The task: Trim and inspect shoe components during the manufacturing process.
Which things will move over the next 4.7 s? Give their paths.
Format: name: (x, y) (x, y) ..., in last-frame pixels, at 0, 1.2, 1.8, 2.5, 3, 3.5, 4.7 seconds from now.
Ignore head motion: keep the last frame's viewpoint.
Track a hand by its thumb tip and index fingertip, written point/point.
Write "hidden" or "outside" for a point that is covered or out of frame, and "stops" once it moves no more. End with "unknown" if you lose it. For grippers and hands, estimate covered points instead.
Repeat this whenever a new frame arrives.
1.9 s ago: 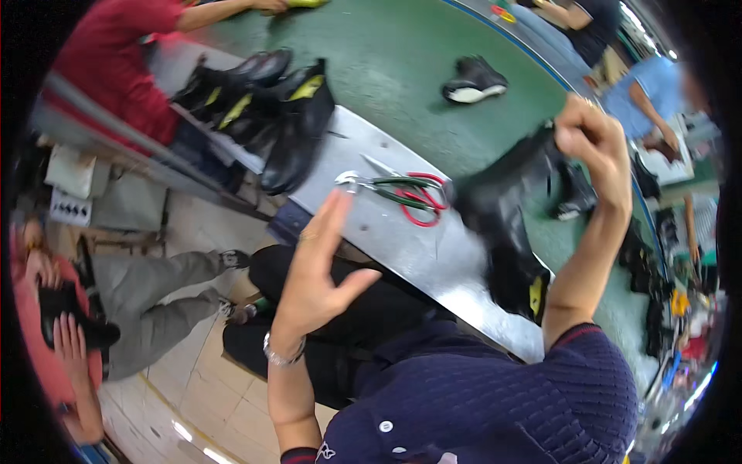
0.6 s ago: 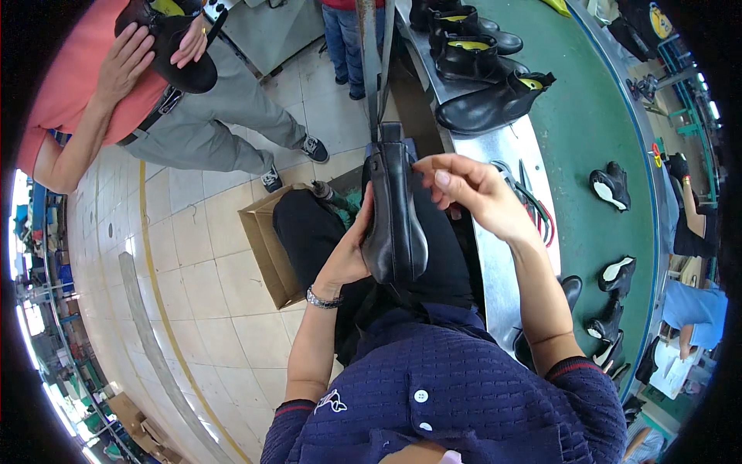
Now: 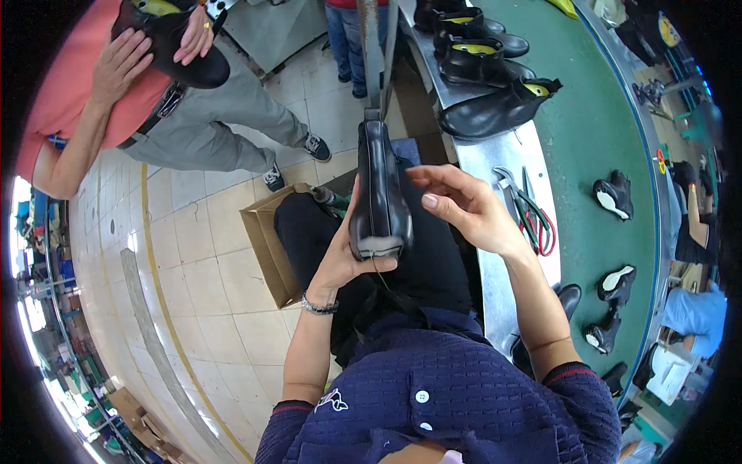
black leather ankle boot: (380, 191) (559, 283) (542, 334) (548, 338) stops
black leather ankle boot: (496, 110) (496, 110) (496, 110) (491, 115) (449, 151) (367, 195) (319, 244)
left hand: (396, 266)/(362, 185) (492, 336)/(525, 268) (496, 369)/(538, 333) (510, 192)/(507, 134) (458, 222)/(423, 128) (386, 255)/(341, 179) (302, 208)/(312, 209)
right hand: (424, 203)/(411, 174) (534, 313)/(533, 287) (565, 342)/(563, 340) (509, 107)/(521, 103) (467, 36)/(431, 69) (379, 172)/(361, 112) (522, 205)/(526, 193)

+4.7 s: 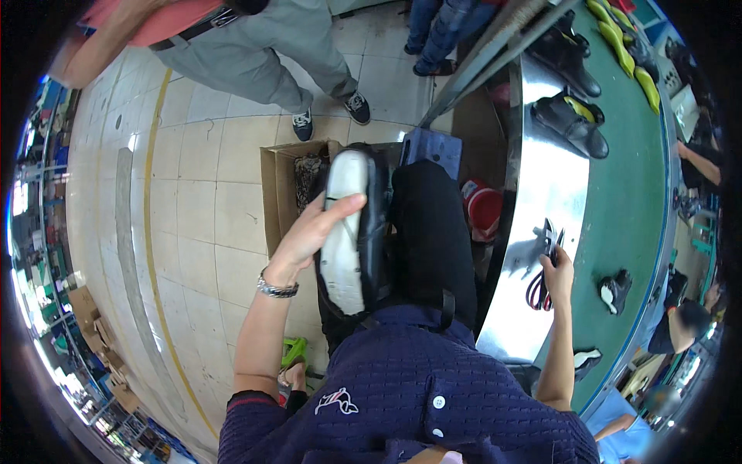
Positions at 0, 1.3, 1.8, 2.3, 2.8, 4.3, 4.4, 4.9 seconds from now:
black leather ankle boot: (354, 232) (396, 236) (392, 234) (393, 237) (380, 223) (379, 230) (378, 229) (372, 230)
green-handled lasting pliers: (550, 246) (393, 195) (365, 160) (358, 169) (555, 216) (547, 219) stops
red-handled scissors: (541, 284) (541, 284) (541, 284) (541, 284) (541, 284) (482, 295) (432, 303) (423, 294)
left hand: (359, 197)/(359, 193) (369, 167)/(375, 151) (367, 165)/(368, 146) (365, 173)/(366, 146) (364, 232)/(354, 224) (350, 202)/(346, 199) (348, 201)/(346, 200) (337, 203)/(337, 199)
right hand: (544, 257)/(552, 247) (416, 224)/(407, 167) (409, 181)/(371, 125) (401, 186)/(362, 139) (538, 221)/(557, 203) (495, 321)/(470, 298) (450, 326)/(422, 311) (423, 302)/(426, 315)

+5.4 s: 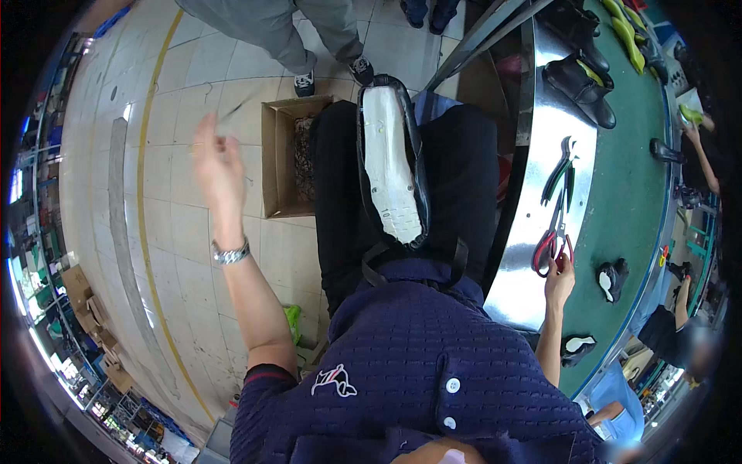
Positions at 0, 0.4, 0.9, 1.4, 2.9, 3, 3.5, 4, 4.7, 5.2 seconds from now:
black leather ankle boot: (392, 162) (394, 161) (483, 104) (455, 79) (469, 93) (475, 91) (470, 93) (472, 93) (461, 96) (445, 97)
green-handled lasting pliers: (561, 172) (561, 172) (572, 161) (547, 113) (522, 39) (519, 70) (514, 45) (493, 122) (472, 79) (457, 62)
red-handled scissors: (554, 238) (550, 268) (544, 275) stops
left hand: (226, 138)/(210, 127) (367, 172)/(356, 187) (475, 105)/(476, 66) (457, 44)/(436, 56) (458, 113)/(458, 79) (457, 113)/(459, 81) (464, 116)/(463, 75) (440, 107)/(438, 66) (435, 121)/(434, 86) (408, 126)/(409, 83)
right hand: (553, 259)/(562, 253) (552, 279)/(562, 272) (548, 170)/(567, 161) (523, 135)/(524, 95) (511, 87)/(522, 46) (509, 92)/(521, 53) (499, 94)/(511, 48) (481, 143)/(475, 110) (472, 116)/(475, 65) (452, 109)/(466, 54)

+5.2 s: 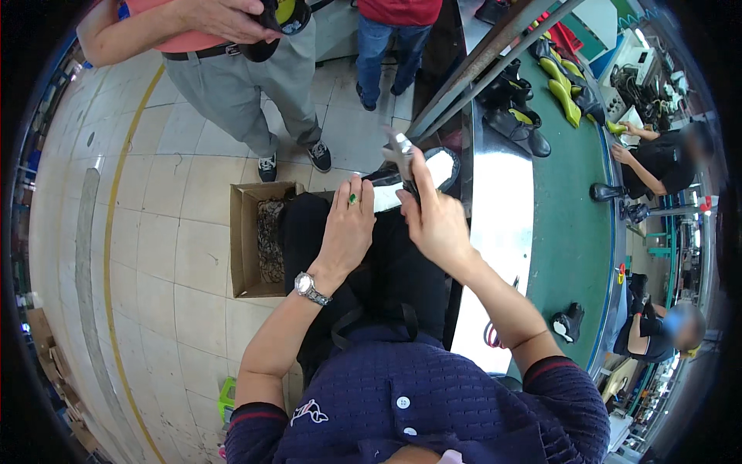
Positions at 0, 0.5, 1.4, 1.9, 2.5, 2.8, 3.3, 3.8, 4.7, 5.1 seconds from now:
black leather ankle boot: (397, 188) (381, 241) (388, 243) (385, 239) (379, 241) (385, 242) (380, 235) (358, 245) (363, 305) (361, 295)
green-handled lasting pliers: (406, 165) (425, 253) (369, 275) (330, 213) (329, 237) (317, 250) (327, 274) (347, 208) (416, 337) (407, 318)
left hand: (366, 214)/(366, 177) (368, 265)/(328, 228) (339, 232)/(348, 215) (351, 232)/(342, 208) (329, 249)/(349, 234) (346, 259)/(342, 234) (349, 273)/(338, 239) (353, 233)/(355, 217) (381, 289)/(381, 272) (374, 261)/(376, 261)
right hand: (402, 199)/(413, 150) (427, 263)/(423, 229) (391, 294)/(364, 260) (368, 215)/(325, 189) (369, 250)/(330, 219) (362, 263)/(320, 231) (378, 271)/(323, 251) (371, 222)/(346, 189) (403, 334)/(408, 350) (394, 321)/(419, 332)

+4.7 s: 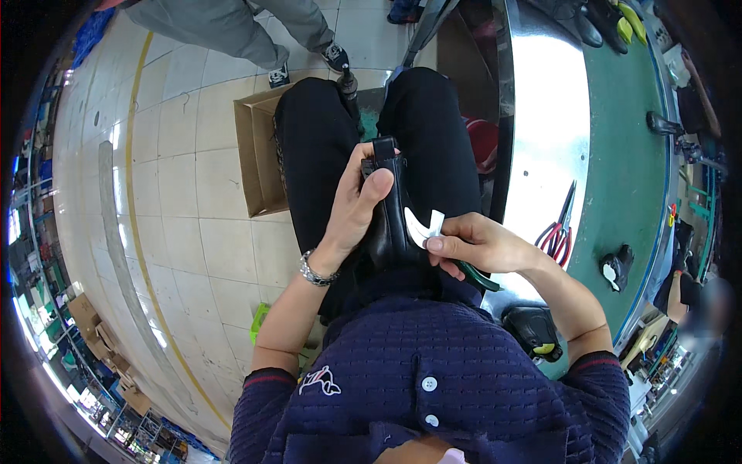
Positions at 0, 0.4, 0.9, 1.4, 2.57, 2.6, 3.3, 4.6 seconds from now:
black leather ankle boot: (390, 209) (387, 198) (398, 179) (336, 203) (610, 33) stops
black leather ankle boot: (562, 17) (562, 17) (562, 17) (562, 17) (576, 19) (577, 21) (457, 154) (380, 120)
green-handled lasting pliers: (444, 246) (431, 217) (527, 182) (544, 194) stops
left hand: (388, 171)/(394, 153) (380, 136)/(388, 140) (350, 112)/(402, 145) (368, 60)/(465, 138) (435, 121)/(447, 130) (430, 122)/(442, 129) (446, 231)/(443, 98) (406, 198)/(354, 99)
right hand: (426, 240)/(434, 265) (413, 220)/(449, 239) (520, 184)/(524, 189) (463, 217)/(475, 147) (539, 9)/outside outside (540, 62)/(543, 99) (433, 175)/(429, 120)

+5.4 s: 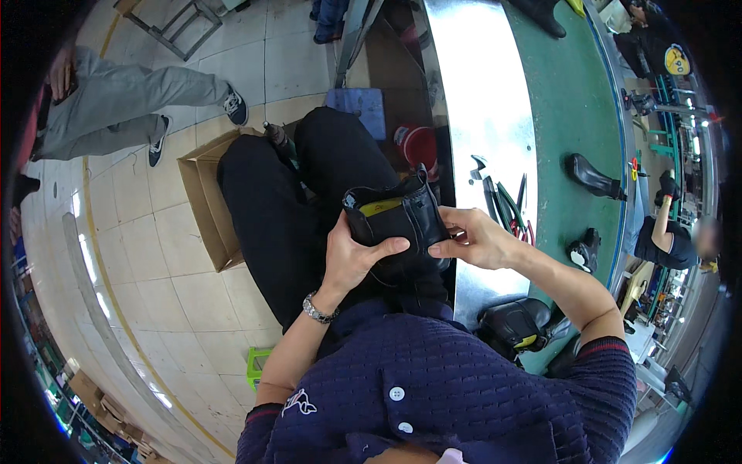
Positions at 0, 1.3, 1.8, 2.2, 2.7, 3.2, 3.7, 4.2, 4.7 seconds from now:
black leather ankle boot: (397, 232) (238, 169) (95, 113) (97, 111) (105, 128) (135, 139) (184, 185) (277, 254) (285, 325)
green-handled lasting pliers: (493, 195) (408, 142) (311, 114) (311, 122) (277, 34) (258, 93) (287, 54) (373, 201) (403, 259)
left hand: (405, 242)/(375, 206) (269, 174)/(296, 164) (254, 119)/(257, 96) (252, 125)/(256, 96) (257, 113)/(258, 98) (255, 117)/(254, 99) (292, 190)/(269, 155) (339, 284)/(284, 189) (320, 228)/(313, 208)
right hand: (431, 251)/(420, 223) (408, 168)/(388, 112) (305, 132)/(306, 98) (324, 152)/(303, 97) (299, 101)/(250, 32) (304, 114)/(251, 53) (302, 97)/(275, 10) (349, 283)/(345, 205) (408, 258)/(388, 252)

